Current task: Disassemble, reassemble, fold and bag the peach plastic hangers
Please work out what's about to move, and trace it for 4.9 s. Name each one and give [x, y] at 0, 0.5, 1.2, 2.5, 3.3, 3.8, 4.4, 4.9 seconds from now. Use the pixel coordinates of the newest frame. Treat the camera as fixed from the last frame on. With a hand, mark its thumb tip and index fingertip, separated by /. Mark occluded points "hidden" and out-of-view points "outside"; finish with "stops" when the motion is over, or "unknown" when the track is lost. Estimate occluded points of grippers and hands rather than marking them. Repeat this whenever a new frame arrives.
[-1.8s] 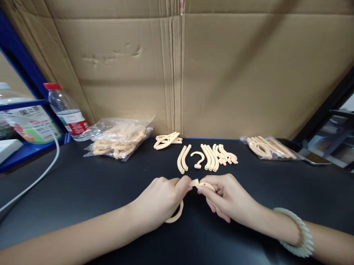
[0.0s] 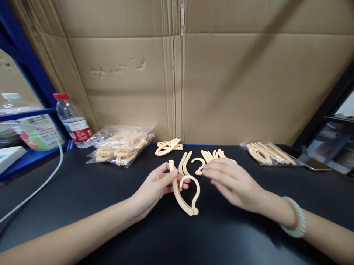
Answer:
peach hanger inner arm: [179, 197] [179, 189] [178, 193] [173, 166] [180, 165] [180, 162] stops
peach hanger hook: [197, 186] [209, 178] [216, 180] [211, 177] [204, 164] [200, 162] stops
left hand: [182, 168]/[178, 174] [180, 170]/[178, 164] [195, 203]/[190, 208] [174, 175]/[180, 177] [174, 180]/[185, 177] [184, 199]/[198, 178] [183, 194]/[195, 182] [180, 194]/[191, 188]
right hand: [217, 180]/[204, 176] [204, 201]/[198, 200] [202, 206]/[203, 204] [205, 189]/[200, 187] [209, 171]/[202, 167] [198, 174]/[194, 172] [185, 150]/[181, 146] [171, 149]/[167, 146]

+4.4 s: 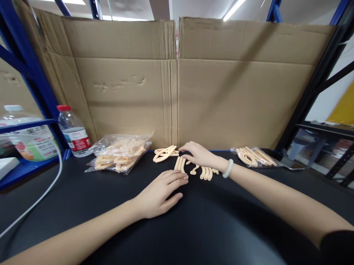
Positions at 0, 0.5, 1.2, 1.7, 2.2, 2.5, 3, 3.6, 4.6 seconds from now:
peach folding hanger: [165, 153] [162, 155] [197, 189] [190, 182] [188, 180] [201, 190] [191, 209] [190, 217] [176, 205]
peach hanger outer arm: hidden hidden hidden [215, 189] [217, 162] [224, 164] [225, 186] [221, 185] [230, 162]
left hand: [181, 195]/[191, 184] [178, 195]/[187, 189] [193, 189]/[193, 181] [185, 180]/[189, 187] [181, 177]/[185, 179] [197, 196]/[198, 198] [200, 196]/[199, 207] [200, 197]/[196, 215] [195, 182]/[195, 195]
right hand: [182, 156]/[178, 152] [168, 156]/[164, 153] [213, 193]/[197, 177] [207, 190]/[202, 184] [216, 169]/[220, 174] [215, 174]/[219, 175] [206, 192]/[205, 190] [203, 196]/[203, 198] [221, 163]/[216, 167]

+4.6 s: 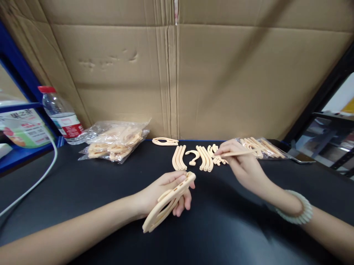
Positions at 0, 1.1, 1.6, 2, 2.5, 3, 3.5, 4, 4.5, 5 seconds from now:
peach folding hanger: [169, 202] [182, 196] [189, 186] [184, 180] [180, 177] stops
peach hanger outer arm: [235, 154] [226, 156] [226, 156] [226, 156] hidden hidden hidden hidden hidden hidden
peach hanger inner arm: hidden [191, 209] [200, 195] [216, 175] [223, 162] [200, 156] [198, 154] [200, 155] stops
peach hanger hook: hidden hidden hidden [194, 181] [188, 175] stops
left hand: [193, 175]/[192, 188] [182, 168]/[188, 167] [197, 183]/[194, 192] [193, 178]/[188, 187] [184, 170]/[184, 178] [183, 169]/[183, 178] stops
right hand: [224, 154]/[217, 159] [198, 209]/[190, 196] [197, 201]/[198, 201] [205, 192]/[203, 201] [212, 172]/[211, 178] [201, 163]/[197, 168] [197, 166]/[196, 165] [199, 166]/[199, 167] [198, 167]/[199, 168] [203, 169]/[198, 162]

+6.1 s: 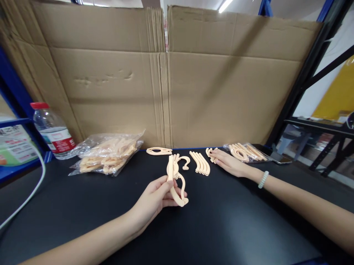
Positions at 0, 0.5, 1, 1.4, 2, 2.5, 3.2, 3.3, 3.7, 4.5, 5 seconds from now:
peach folding hanger: [174, 183] [175, 184] [174, 185] [178, 190] [177, 187] [172, 184] [173, 201] [173, 200] [156, 205] [169, 201] [177, 193]
peach hanger outer arm: hidden hidden hidden [181, 178] [178, 185] [202, 182] [203, 206] [198, 196] [218, 152] [221, 159] [221, 159]
peach hanger hook: [183, 182] [184, 183] [184, 185] [188, 194] [193, 190] [183, 215] [169, 228] [168, 231] [169, 215] [182, 189] [199, 183]
left hand: [179, 178]/[178, 187] [179, 179]/[177, 189] [179, 179]/[177, 189] [185, 187]/[186, 191] [178, 180]/[178, 177] [175, 185]/[178, 178] [169, 200]/[175, 201] [172, 196]/[174, 201] [177, 178]/[177, 187] [171, 173]/[166, 181] [179, 196]/[182, 181]
right hand: [215, 161]/[208, 155] [201, 172]/[193, 162] [188, 167]/[181, 164] [195, 190]/[184, 185] [194, 199]/[190, 195] [195, 172]/[192, 168] [186, 194]/[192, 208] [187, 198]/[196, 212] [213, 153]/[212, 156] [191, 217]/[181, 200] [191, 207]/[190, 206]

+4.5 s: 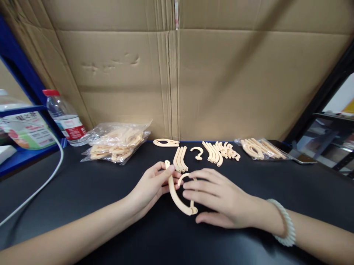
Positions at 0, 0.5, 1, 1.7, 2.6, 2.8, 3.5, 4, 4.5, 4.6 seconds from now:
peach folding hanger: [175, 194] [184, 187] [174, 192] [169, 164] [176, 160] stops
peach hanger hook: [189, 183] [208, 177] [207, 179] [207, 173] [199, 150] [198, 151] [202, 152] stops
peach folding hanger: [166, 143] [166, 143] [166, 143] [166, 143] [166, 143] [166, 143] [161, 142] [184, 148] [194, 189] [192, 185]
left hand: [177, 166]/[172, 173] [186, 190]/[190, 175] [195, 203]/[188, 211] [170, 173]/[177, 177] [170, 173]/[179, 168] [170, 175]/[179, 169] [168, 176]/[178, 173] [167, 168]/[172, 159] [193, 186]/[193, 190] [191, 181]/[190, 187]
right hand: [198, 213]/[188, 194] [198, 203]/[197, 201] [197, 207]/[200, 209] [200, 185]/[198, 185] [198, 157]/[195, 156] [194, 154]/[190, 152] [163, 142]/[164, 138] [195, 141]/[191, 138] [210, 180]/[200, 169] [212, 179]/[201, 169]

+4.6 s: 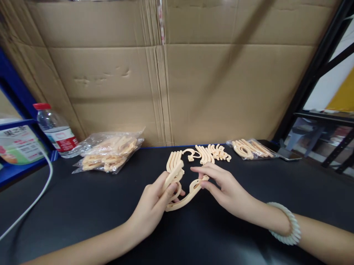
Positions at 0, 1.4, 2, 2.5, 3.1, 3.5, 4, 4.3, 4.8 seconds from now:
peach folding hanger: [180, 188] [164, 211] [162, 229] [160, 232] [161, 231] [161, 205] [171, 198] [173, 198] [178, 192]
peach hanger outer arm: [197, 184] [207, 178] [210, 204] [213, 221] [217, 232] [225, 135] [225, 152] [221, 157] [221, 157]
left hand: [181, 185]/[181, 190] [187, 195]/[189, 197] [190, 203]/[182, 219] [189, 204]/[182, 220] [191, 203]/[185, 222] [184, 184]/[185, 194] [179, 178]/[182, 174] [177, 177]/[182, 171] [184, 183]/[185, 188]
right hand: [200, 181]/[190, 172] [192, 188]/[192, 188] [195, 199]/[191, 209] [197, 207]/[189, 213] [199, 214]/[196, 223] [217, 146]/[213, 147] [221, 147]/[220, 147] [197, 195]/[190, 187] [186, 209]/[189, 206]

